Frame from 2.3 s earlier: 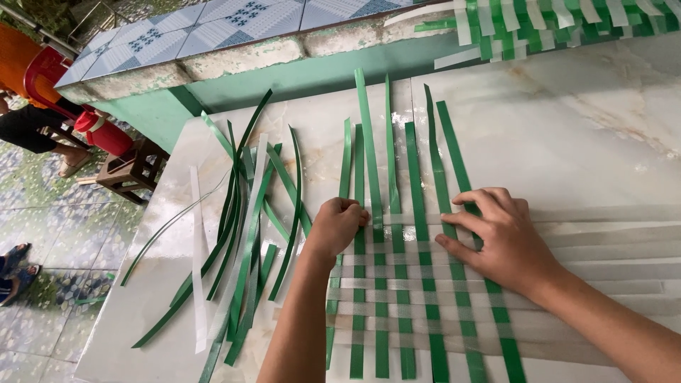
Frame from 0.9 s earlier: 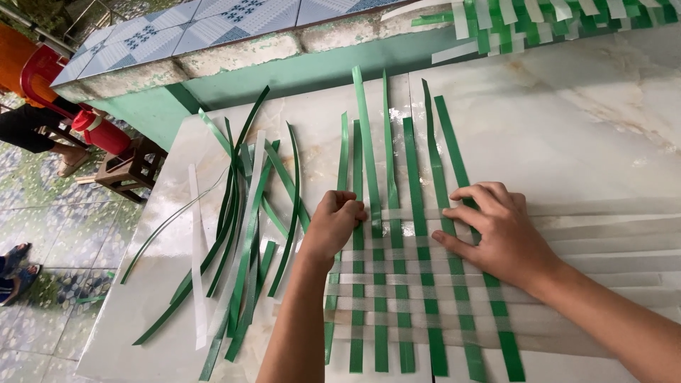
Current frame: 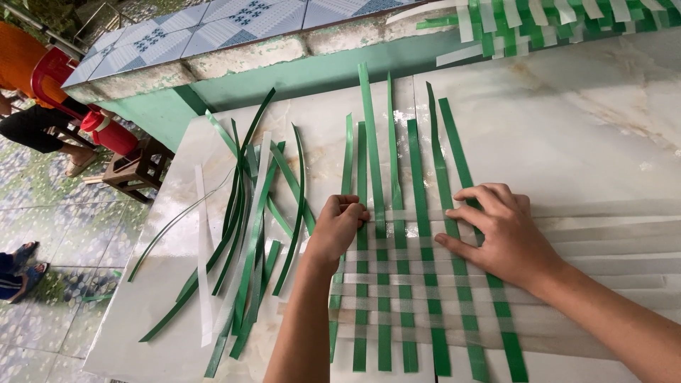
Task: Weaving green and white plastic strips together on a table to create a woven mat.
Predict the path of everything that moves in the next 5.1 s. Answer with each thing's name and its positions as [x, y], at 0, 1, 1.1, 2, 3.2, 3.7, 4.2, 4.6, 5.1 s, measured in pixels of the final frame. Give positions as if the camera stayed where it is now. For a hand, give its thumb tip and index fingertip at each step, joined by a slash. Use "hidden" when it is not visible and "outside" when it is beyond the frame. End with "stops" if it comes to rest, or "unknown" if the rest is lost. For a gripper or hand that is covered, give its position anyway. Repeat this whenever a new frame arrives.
translucent white plastic strip: [511, 213] [505, 211] [506, 211] [505, 214] [505, 214] [494, 214] [482, 214] [471, 211] [457, 223]
left hand: [359, 210]/[361, 201] [355, 209]/[349, 202] [354, 209]/[349, 204] [348, 244]/[342, 229] [366, 260]/[358, 229] [366, 261]/[359, 229] [367, 262]/[359, 226] [367, 262]/[358, 227] [360, 269]/[359, 234]
right hand: [435, 240]/[449, 218] [436, 240]/[446, 219] [436, 240]/[444, 220] [440, 245]/[447, 218] [441, 246]/[432, 218] [439, 247]/[436, 218] [440, 248]/[432, 220] [440, 249]/[432, 220] [441, 250]/[435, 225]

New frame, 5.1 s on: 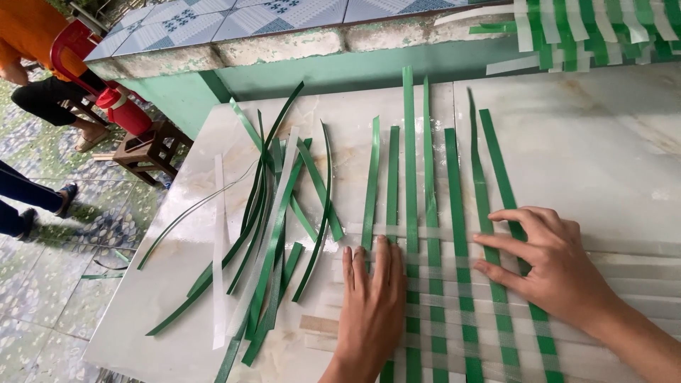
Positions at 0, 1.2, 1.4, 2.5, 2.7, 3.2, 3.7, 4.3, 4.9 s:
green and white woven mat: [436, 300] [458, 289] [457, 289] [454, 297] [453, 301] [451, 299] stops
left hand: [391, 284]/[393, 246] [458, 264]/[425, 226] [458, 263]/[423, 227] [500, 307]/[447, 245] [496, 308]/[447, 248] [397, 334]/[390, 228] [365, 369]/[394, 238] [374, 375]/[395, 237] [351, 356]/[387, 243]
right hand: [481, 272]/[475, 244] [547, 286]/[558, 221] [530, 294]/[546, 232] [528, 382]/[529, 258] [532, 381]/[535, 265] outside/[538, 247] outside/[518, 250] outside/[508, 252] outside/[503, 257]

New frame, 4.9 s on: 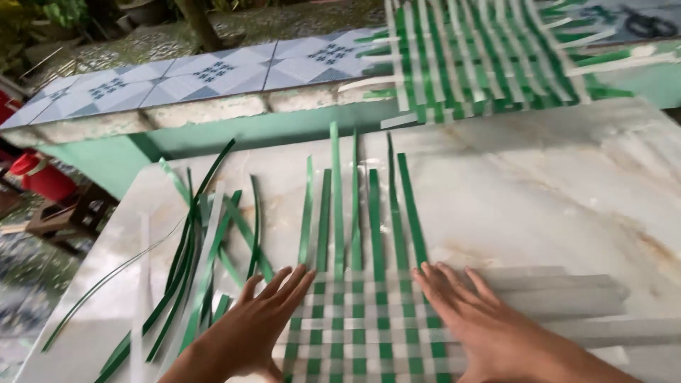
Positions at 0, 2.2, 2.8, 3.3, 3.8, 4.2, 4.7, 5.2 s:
translucent off-white plastic strip: hidden [477, 261] [485, 261] [476, 263] [478, 264] [476, 264] [480, 266] [556, 200]
right hand: outside/[406, 275] [502, 266]/[502, 274] [504, 276]/[509, 264] [493, 267]/[503, 270] [492, 267]/[505, 274] [492, 270]/[508, 273] [496, 268]/[511, 276] [611, 188]/[612, 200]

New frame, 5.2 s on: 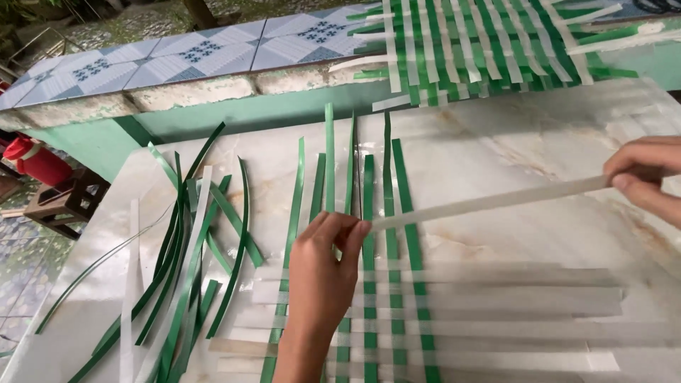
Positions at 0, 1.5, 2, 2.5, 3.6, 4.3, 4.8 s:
translucent off-white plastic strip: [553, 190] [502, 249] [495, 234] [500, 241] [503, 235] [480, 226] [460, 229]
left hand: [364, 224]/[363, 234] [367, 267]/[384, 236] [368, 260]/[378, 227] [372, 243]/[376, 219] [349, 244]/[352, 222] [329, 250]/[334, 231] [323, 251]/[327, 231]
right hand: [613, 177]/[613, 190] [475, 254]/[464, 246] [453, 242]/[434, 236] [441, 246]/[421, 243] [425, 248]/[417, 240] [398, 255]/[373, 234] [362, 270]/[355, 252]

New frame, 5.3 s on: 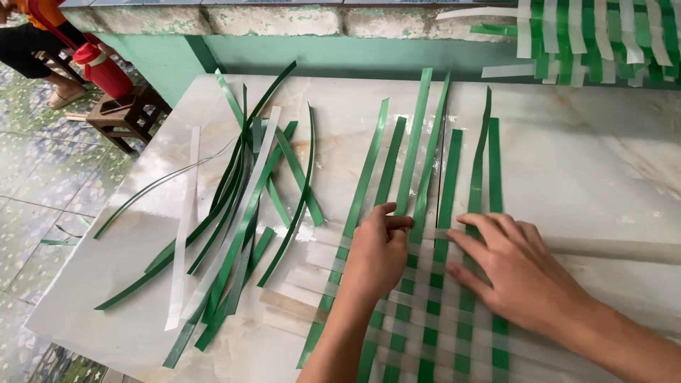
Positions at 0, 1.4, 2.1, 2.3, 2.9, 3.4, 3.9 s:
translucent off-white plastic strip: [575, 247] [588, 252] [588, 254] [582, 252] [578, 253] [572, 260] [521, 248]
left hand: [394, 230]/[396, 205] [398, 242]/[400, 205] [434, 284]/[433, 211] [432, 284]/[424, 206] [422, 265]/[413, 199] [406, 234]/[413, 190] [405, 239]/[419, 192]
right hand: [446, 270]/[446, 233] [428, 290]/[463, 233] [455, 281]/[461, 243] [450, 283]/[465, 248] [448, 284]/[468, 249] [455, 290]/[504, 235] [454, 279]/[499, 231]

